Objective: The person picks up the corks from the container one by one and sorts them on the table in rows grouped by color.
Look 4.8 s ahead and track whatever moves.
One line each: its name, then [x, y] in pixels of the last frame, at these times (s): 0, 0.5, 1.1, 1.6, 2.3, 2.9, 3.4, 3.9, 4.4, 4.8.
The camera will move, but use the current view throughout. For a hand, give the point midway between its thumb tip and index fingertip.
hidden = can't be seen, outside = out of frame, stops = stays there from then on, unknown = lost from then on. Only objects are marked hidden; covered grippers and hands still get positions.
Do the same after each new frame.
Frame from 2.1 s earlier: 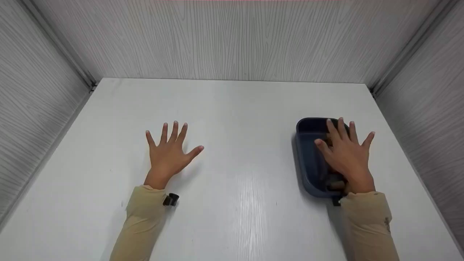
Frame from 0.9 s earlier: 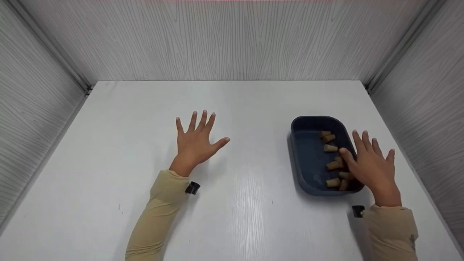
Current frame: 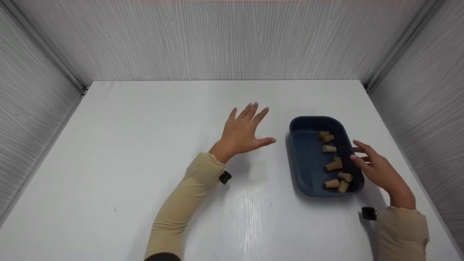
light tan cork: [331, 184] [331, 184] [331, 184] [331, 184] [332, 184] [331, 185] [330, 166] [293, 137] [273, 137] [268, 140]
left hand: [268, 121] [298, 128] [326, 149] [331, 171] [331, 182] [328, 179] [325, 162] [289, 135] [269, 135] [265, 137]

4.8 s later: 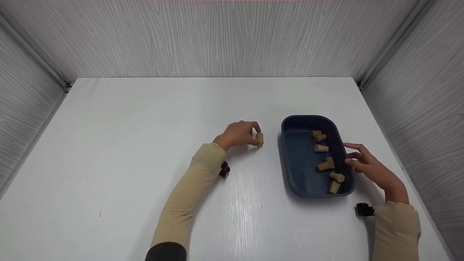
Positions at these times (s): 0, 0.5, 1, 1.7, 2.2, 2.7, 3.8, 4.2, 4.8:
dark brown cork: [323, 166] [323, 166] [323, 166] [323, 166] [323, 166] [324, 166] [313, 158] [306, 152] [287, 148]
left hand: [256, 136] [256, 136] [269, 130] [307, 139] [320, 156] [320, 163] [311, 152] [303, 148] [286, 144]

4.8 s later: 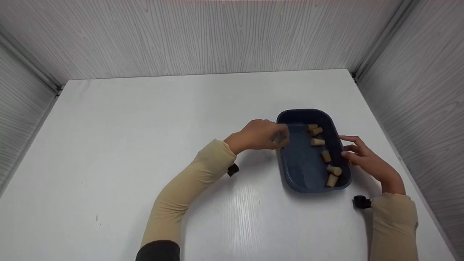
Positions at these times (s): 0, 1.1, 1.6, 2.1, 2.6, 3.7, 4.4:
dark brown cork: [283, 143] [258, 163] [259, 166] [259, 168] [259, 169] [257, 167] [256, 165]
left hand: [281, 139] [254, 158] [255, 162] [255, 164] [256, 164] [253, 165] [277, 147]

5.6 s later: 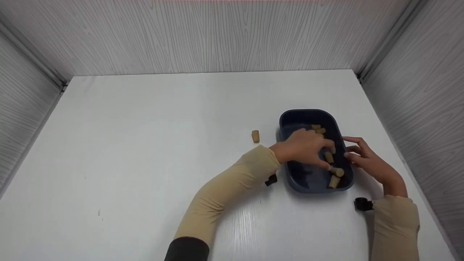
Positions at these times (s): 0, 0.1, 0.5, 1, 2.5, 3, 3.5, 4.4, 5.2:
light tan cork: [337, 172] [337, 172] [339, 172] [337, 173] [326, 169] [308, 151] [274, 134] [243, 145] [242, 146]
left hand: [328, 158] [331, 160] [337, 167] [335, 169] [324, 166] [305, 148] [272, 132] [241, 141] [239, 142]

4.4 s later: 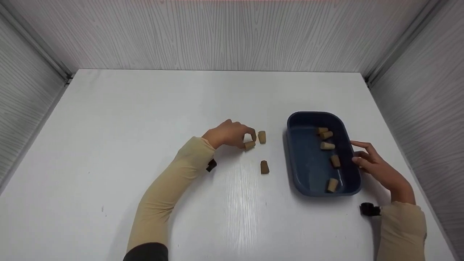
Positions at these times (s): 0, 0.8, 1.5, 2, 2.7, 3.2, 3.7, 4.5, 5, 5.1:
light tan cork: [249, 146] [248, 147] [244, 145] [246, 135] stops
left hand: [247, 141] [245, 142] [241, 141] [242, 132] [246, 130] [272, 122] [315, 138] [331, 173] [330, 180] [330, 180]

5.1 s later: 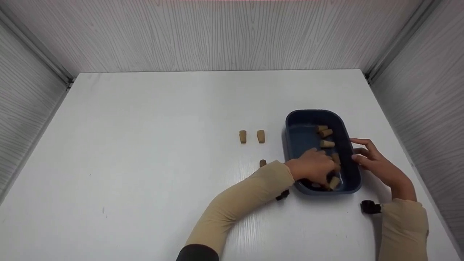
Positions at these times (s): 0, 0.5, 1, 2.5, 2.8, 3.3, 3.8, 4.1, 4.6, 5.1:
light tan cork: [334, 183] [332, 170] [294, 151] [225, 137] stops
left hand: [331, 178] [326, 167] [289, 148] [221, 133] [221, 134] [224, 133] [225, 127] [229, 123] [246, 115] [286, 118]

